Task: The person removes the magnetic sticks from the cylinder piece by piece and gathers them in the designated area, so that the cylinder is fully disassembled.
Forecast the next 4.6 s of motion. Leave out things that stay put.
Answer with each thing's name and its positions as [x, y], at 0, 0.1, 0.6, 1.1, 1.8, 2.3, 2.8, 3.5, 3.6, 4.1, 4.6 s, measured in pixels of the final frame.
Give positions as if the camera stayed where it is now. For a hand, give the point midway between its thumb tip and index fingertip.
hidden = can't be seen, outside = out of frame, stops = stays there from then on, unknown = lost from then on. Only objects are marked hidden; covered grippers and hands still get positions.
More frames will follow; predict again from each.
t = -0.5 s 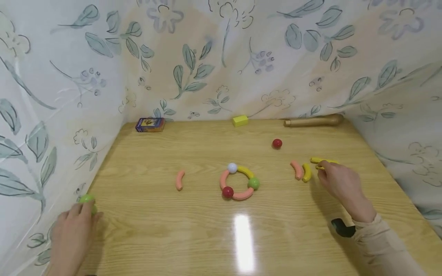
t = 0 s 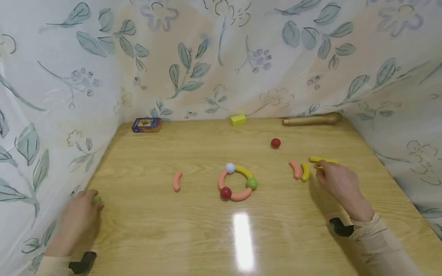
green ball: [96, 199] [91, 196] [104, 196] [187, 151] [217, 132] stops
green ball: [252, 183] [252, 183] [252, 183] [252, 183] [252, 183] [247, 190] [238, 196] [225, 206] [214, 202] stops
white ball: [230, 168] [230, 168] [230, 168] [230, 168] [230, 168] [234, 167] [230, 168] [249, 190] [247, 192] [240, 202] [240, 202]
red ball: [226, 192] [226, 192] [226, 192] [226, 192] [226, 192] hidden hidden [225, 175] [227, 175] [230, 176] [235, 178]
curved pink magnetic stick: [222, 179] [222, 179] [222, 179] [222, 179] [222, 179] [223, 172] [220, 173] [239, 178] [239, 181] hidden hidden
curved pink magnetic stick: [241, 196] [241, 196] [241, 196] [241, 196] [241, 196] [237, 197] [236, 201] [217, 190] [217, 184] [221, 180] [205, 179]
curved yellow magnetic stick: [244, 171] [244, 171] [244, 171] [244, 171] [244, 171] [244, 173] [241, 172] [231, 202] [229, 208] [225, 209] [225, 209]
left hand: [98, 198] [94, 196] [111, 194] [193, 154] [223, 187] [229, 197] [226, 196] [218, 190] [217, 185] [220, 182] unknown
right hand: [322, 168] [324, 169] [322, 168] [314, 173] [259, 182] [244, 196] [248, 192] [240, 214] [241, 202] [231, 176] [234, 179]

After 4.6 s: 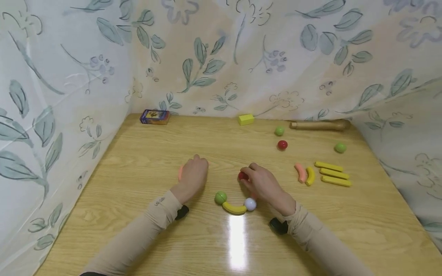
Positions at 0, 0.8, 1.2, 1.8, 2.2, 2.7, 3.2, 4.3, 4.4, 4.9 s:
green ball: [340, 148] [340, 148] [340, 148] [341, 170] [341, 177] [345, 179] stops
green ball: [220, 198] [222, 199] hidden hidden hidden hidden hidden [237, 141] [238, 139] [241, 137]
white ball: [250, 204] [250, 204] [250, 204] [250, 204] [250, 204] [243, 198] hidden [248, 196] stops
curved pink magnetic stick: [213, 176] [183, 172] stops
curved yellow magnetic stick: [234, 209] [234, 209] [234, 209] [234, 209] [234, 209] [228, 202] [229, 204] [234, 205] [234, 203] [239, 202]
right hand: [242, 178] [248, 177] [256, 189] [352, 178] [348, 177] [260, 189] [243, 203] [246, 203] [246, 201] [250, 199]

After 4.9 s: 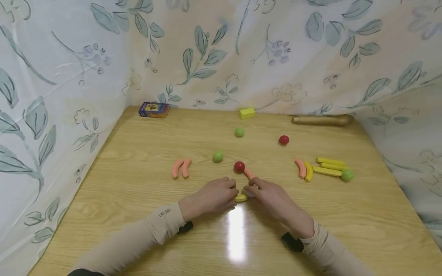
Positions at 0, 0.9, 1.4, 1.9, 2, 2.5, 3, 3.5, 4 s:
white ball: [249, 193] [253, 194] [253, 193] [254, 192] [254, 191] [237, 197] [229, 186] [228, 180] hidden
red ball: [239, 167] [247, 166] [247, 166] [246, 166] [246, 166] [247, 172] [251, 186] hidden hidden
curved pink magnetic stick: [249, 175] [256, 174] [255, 174] [255, 175] [254, 175] [246, 190] [239, 192] [244, 191] hidden
curved yellow magnetic stick: [240, 198] [214, 198] [194, 172] [188, 171] stops
left hand: [235, 201] [213, 200] [188, 184] [208, 187] [220, 193] [237, 199] [230, 187] [229, 179] unknown

